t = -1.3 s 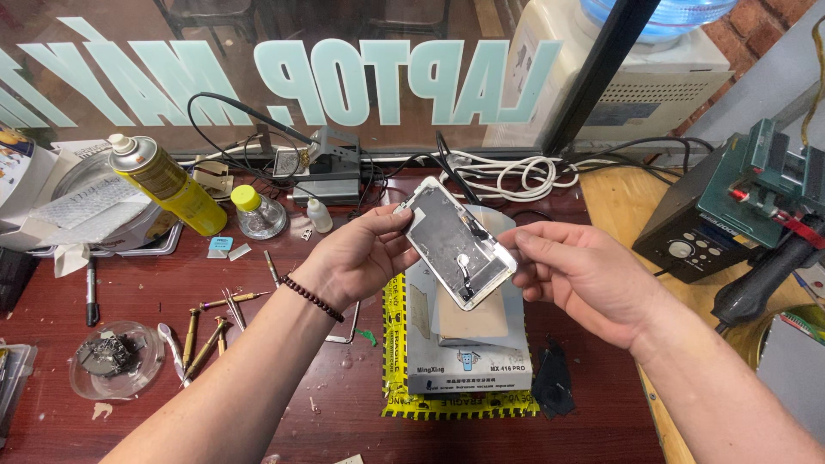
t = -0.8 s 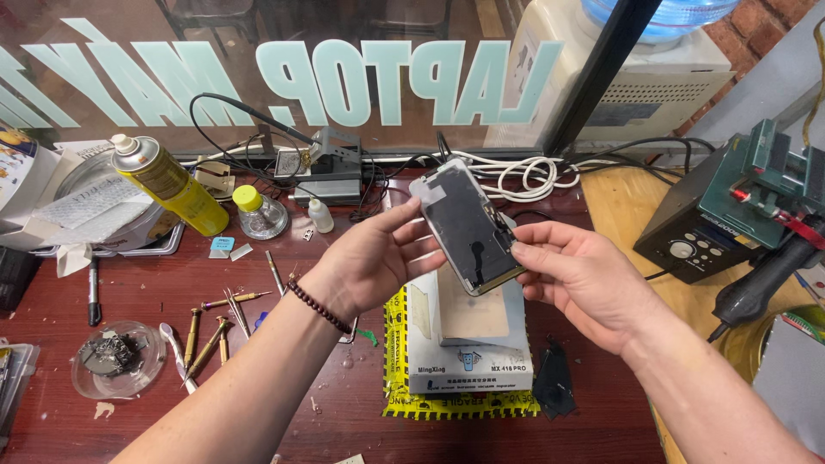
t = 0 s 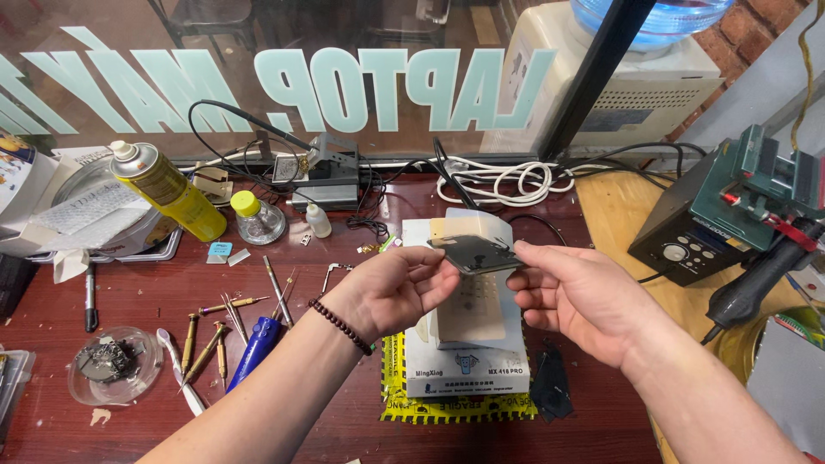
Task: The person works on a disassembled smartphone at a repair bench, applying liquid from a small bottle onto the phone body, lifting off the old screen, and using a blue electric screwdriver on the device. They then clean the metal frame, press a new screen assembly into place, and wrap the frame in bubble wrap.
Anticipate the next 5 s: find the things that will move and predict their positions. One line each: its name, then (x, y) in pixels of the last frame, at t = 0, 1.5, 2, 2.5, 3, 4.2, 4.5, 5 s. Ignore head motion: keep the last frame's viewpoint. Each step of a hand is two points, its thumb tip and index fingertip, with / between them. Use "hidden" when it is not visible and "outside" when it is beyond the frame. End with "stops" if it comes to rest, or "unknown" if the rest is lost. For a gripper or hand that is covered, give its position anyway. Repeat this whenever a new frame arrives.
phone screen assembly: (477, 253) (471, 233) (476, 235) (477, 244) (468, 289) stops
slim metal craft knife: (277, 289) (277, 289) (277, 289) (277, 289) (277, 289) (270, 301) (283, 243) (543, 231)
left hand: (435, 253)/(441, 258) (443, 245)/(451, 237) (445, 247)/(455, 233) (445, 252)/(456, 241) (446, 283)/(439, 275) (276, 268)/(259, 270) (289, 215)/(278, 213) (497, 275)/(448, 242)
right hand: (525, 246)/(516, 267) (511, 271)/(503, 265) (513, 280)/(509, 278) (507, 288)/(507, 293) (483, 302)/(494, 271) (537, 269)/(538, 266) (527, 247)/(527, 236) (526, 252)/(523, 243)

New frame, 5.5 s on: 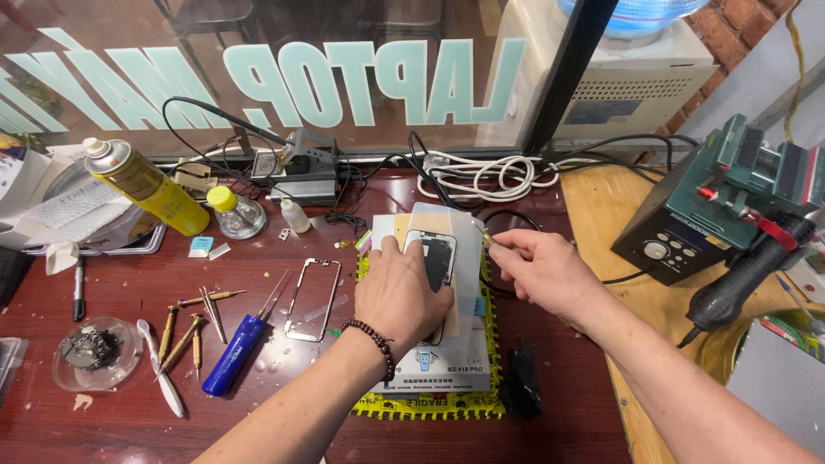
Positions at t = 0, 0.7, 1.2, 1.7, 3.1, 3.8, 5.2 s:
phone screen assembly: (431, 277) (424, 259) (425, 258) (424, 257) (423, 254) (423, 252) (416, 278)
slim metal craft knife: (494, 245) (459, 227) (456, 226) (454, 223) (454, 223) (455, 221) (498, 259)
left hand: (449, 295)/(416, 263) (456, 294)/(437, 247) (449, 291)/(435, 250) (448, 290)/(436, 254) (444, 283)/(435, 259) (442, 284)/(433, 260) (412, 287)/(381, 252)
right hand: (493, 253)/(487, 251) (465, 247)/(455, 235) (462, 242)/(453, 233) (457, 240)/(451, 232) (458, 240)/(449, 233) (454, 238)/(448, 231) (480, 237)/(477, 238)

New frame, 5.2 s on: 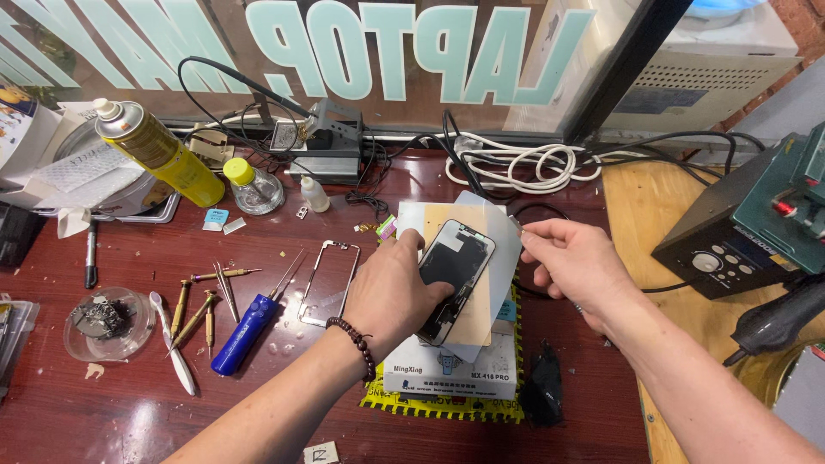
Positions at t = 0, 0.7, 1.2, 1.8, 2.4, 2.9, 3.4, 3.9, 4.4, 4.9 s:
blue electric screwdriver: (245, 335) (245, 335) (245, 335) (245, 335) (245, 335) (245, 335) (245, 335) (250, 343) (336, 288) (535, 303)
slim metal craft knife: (548, 268) (537, 280) (515, 305) (517, 328) (516, 331) (482, 258) (254, 264) (250, 271) stops
left hand: (449, 292)/(416, 250) (424, 270)/(418, 271) (435, 286)/(427, 261) (457, 304)/(452, 260) (455, 306)/(453, 261) (479, 276)/(471, 253) (275, 278)/(265, 274) (270, 328)/(256, 307) (329, 243)/(345, 250) (418, 249)/(404, 253)
right hand: (525, 239)/(520, 238) (501, 242)/(510, 220) (477, 258)/(478, 241) (473, 268)/(469, 256) (472, 268)/(467, 257) (481, 207)/(474, 198) (351, 282)/(352, 272) (319, 303)/(323, 293) (308, 284)/(336, 229) (492, 282)/(505, 279)

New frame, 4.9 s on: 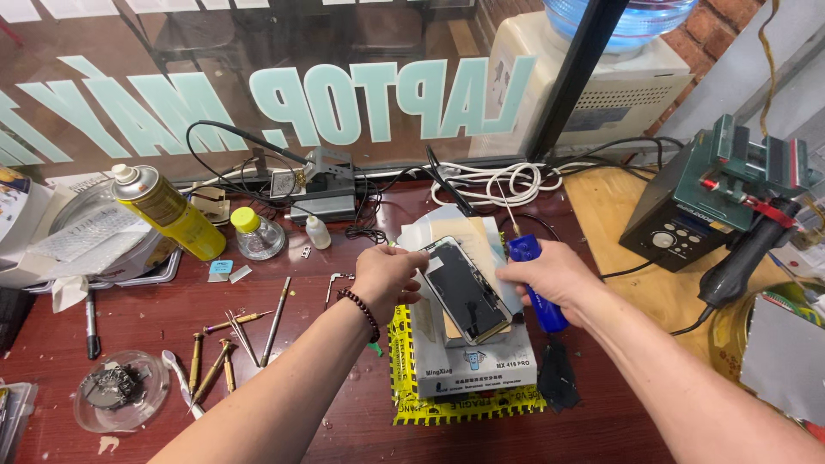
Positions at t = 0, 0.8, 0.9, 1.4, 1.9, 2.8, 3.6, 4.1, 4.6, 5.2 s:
phone screen assembly: (464, 289) (434, 269) (420, 255) (429, 265) (377, 252) (360, 241) (361, 246) stops
blue electric screwdriver: (538, 284) (542, 319) (559, 310) (510, 262) (539, 332) (523, 336) (531, 336) (531, 338) (534, 334) (529, 339)
left hand: (429, 258)/(416, 264) (409, 241)/(415, 242) (398, 230)/(409, 234) (433, 248)/(460, 248) (371, 244)/(412, 220) (352, 234)/(394, 204) (351, 236)/(396, 212) stops
right hand: (499, 274)/(508, 270) (505, 299)/(513, 297) (515, 282)/(533, 287) (478, 221)/(489, 220) (485, 297)/(468, 257) (465, 311)/(433, 262) (472, 307)/(443, 260) (471, 314)/(439, 265) (473, 308)/(441, 261) (468, 315)/(435, 267)

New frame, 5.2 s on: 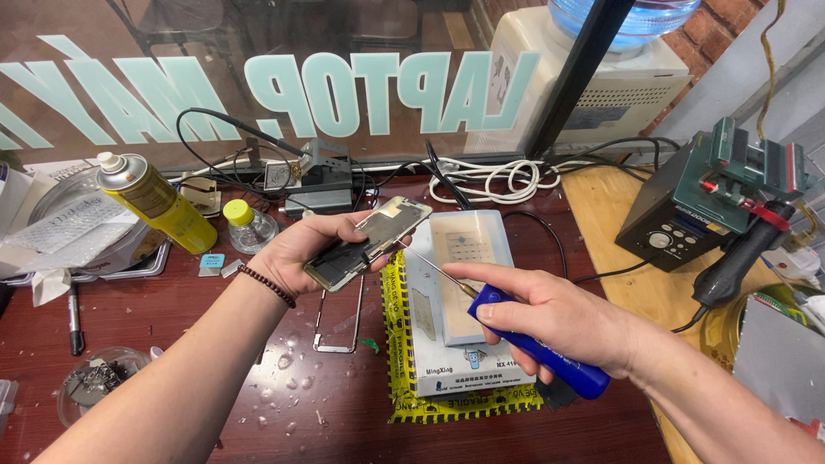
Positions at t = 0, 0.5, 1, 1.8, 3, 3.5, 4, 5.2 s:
blue electric screwdriver: (539, 342) (546, 333) (547, 338) (547, 336) (555, 326) (555, 330) (555, 327) (546, 340)
right hand: (477, 317)/(441, 267) (488, 305)/(456, 256) (488, 311)/(455, 260) (489, 310)/(457, 259) (497, 297)/(467, 249) (497, 305)/(465, 253) (498, 299)/(466, 252) (488, 315)/(455, 264)

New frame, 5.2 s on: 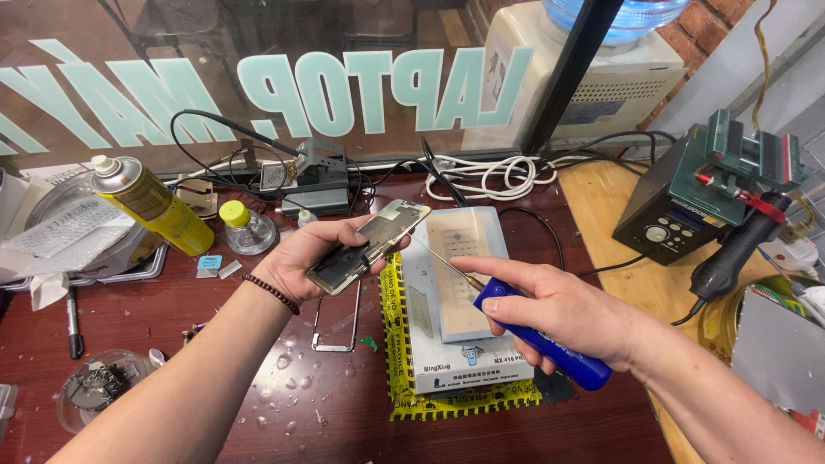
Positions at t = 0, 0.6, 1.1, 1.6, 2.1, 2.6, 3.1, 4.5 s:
phone screen assembly: (369, 246) (370, 246) (378, 240) (378, 238) (380, 240) (381, 240) (382, 240) (380, 222)
blue electric screwdriver: (541, 334) (537, 342) (533, 357) (527, 357) (528, 360) (525, 365) (523, 372) (532, 345)
left hand: (360, 236)/(396, 215) (363, 237)/(397, 216) (372, 235)/(402, 215) (371, 230)/(401, 208) (373, 233)/(402, 213) (376, 232)/(405, 214) (376, 234)/(403, 216) (349, 189)/(402, 188)
right hand: (483, 310)/(451, 260) (476, 318)/(443, 268) (478, 337)/(437, 283) (468, 337)/(431, 285) (471, 344)/(430, 288) (476, 350)/(425, 292) (471, 355)/(425, 298) (492, 301)/(469, 252)

